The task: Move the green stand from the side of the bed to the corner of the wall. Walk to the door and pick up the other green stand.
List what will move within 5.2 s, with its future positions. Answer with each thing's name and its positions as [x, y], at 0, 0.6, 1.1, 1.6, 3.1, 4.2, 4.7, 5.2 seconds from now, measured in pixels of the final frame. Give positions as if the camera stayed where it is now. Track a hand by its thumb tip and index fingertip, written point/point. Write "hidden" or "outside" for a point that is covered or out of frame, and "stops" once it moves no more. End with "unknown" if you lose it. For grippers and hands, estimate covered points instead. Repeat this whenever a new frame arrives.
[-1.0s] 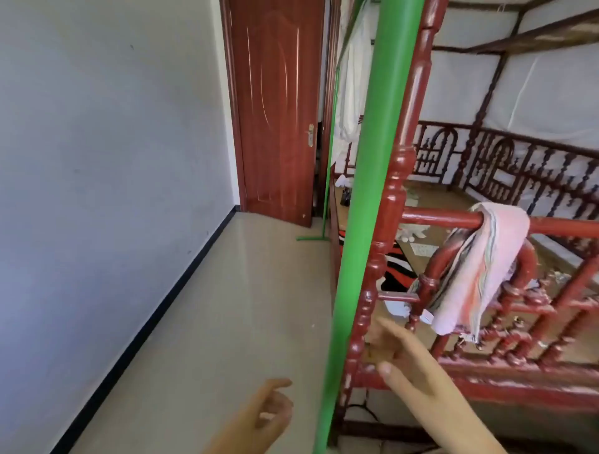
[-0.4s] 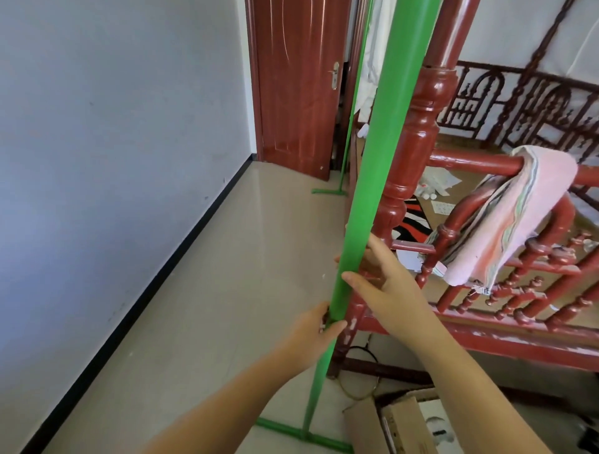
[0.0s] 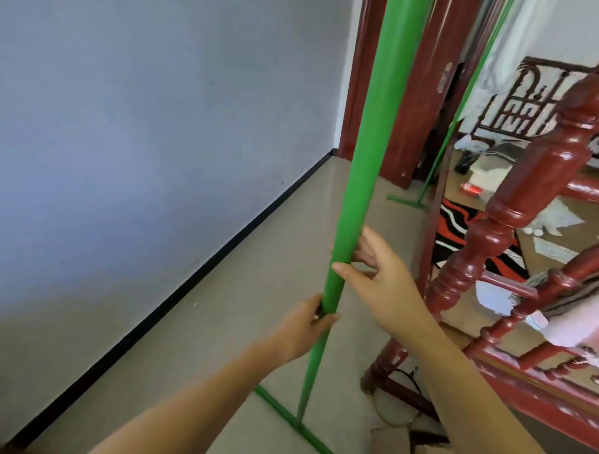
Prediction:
green pole stand with T-shaped base: [333, 286] [118, 235] outside outside [358, 36] stops
left hand: [337, 313]/[331, 311] [154, 260]/[152, 259] [19, 266]/[18, 267] outside [58, 390]/[53, 359] [322, 166]/[326, 155] [378, 141]/[379, 134] [405, 132]/[409, 123]
right hand: [333, 265]/[336, 225] [101, 209]/[90, 181] outside outside [199, 306]/[220, 286] [397, 172]/[407, 181] [443, 162]/[450, 160] [466, 147]/[471, 146]

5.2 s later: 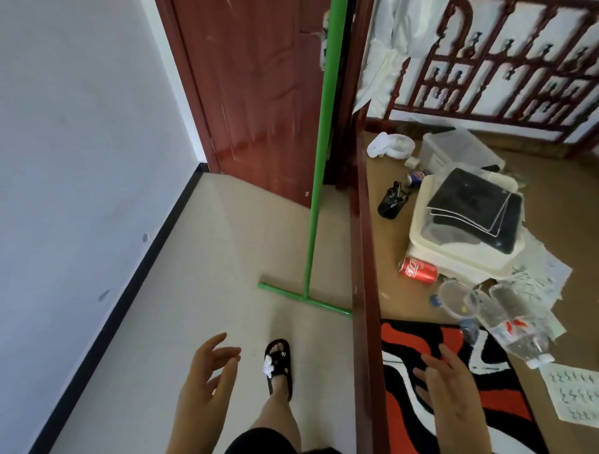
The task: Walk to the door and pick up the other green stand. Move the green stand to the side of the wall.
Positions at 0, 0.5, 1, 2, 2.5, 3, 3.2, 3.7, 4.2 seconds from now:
green pole stand with T-shaped base: [321, 157] [321, 157] [318, 168] [163, 141] [83, 132] [59, 132] [67, 140] [79, 139] [96, 135]
left hand: [236, 361]/[236, 339] [284, 173]/[287, 154] [329, 135]/[328, 136] [169, 104]/[168, 111] [108, 86]/[107, 89] [83, 84]/[75, 90] [84, 86]/[78, 92] [90, 91]/[88, 90] [106, 89]/[103, 95]
right hand: [427, 363]/[434, 338] [369, 148]/[374, 148] [323, 96]/[318, 78] [143, 58]/[137, 50] [79, 46]/[70, 42] [56, 39]/[47, 40] [61, 43]/[46, 47] [76, 45]/[62, 50] [92, 42]/[78, 47]

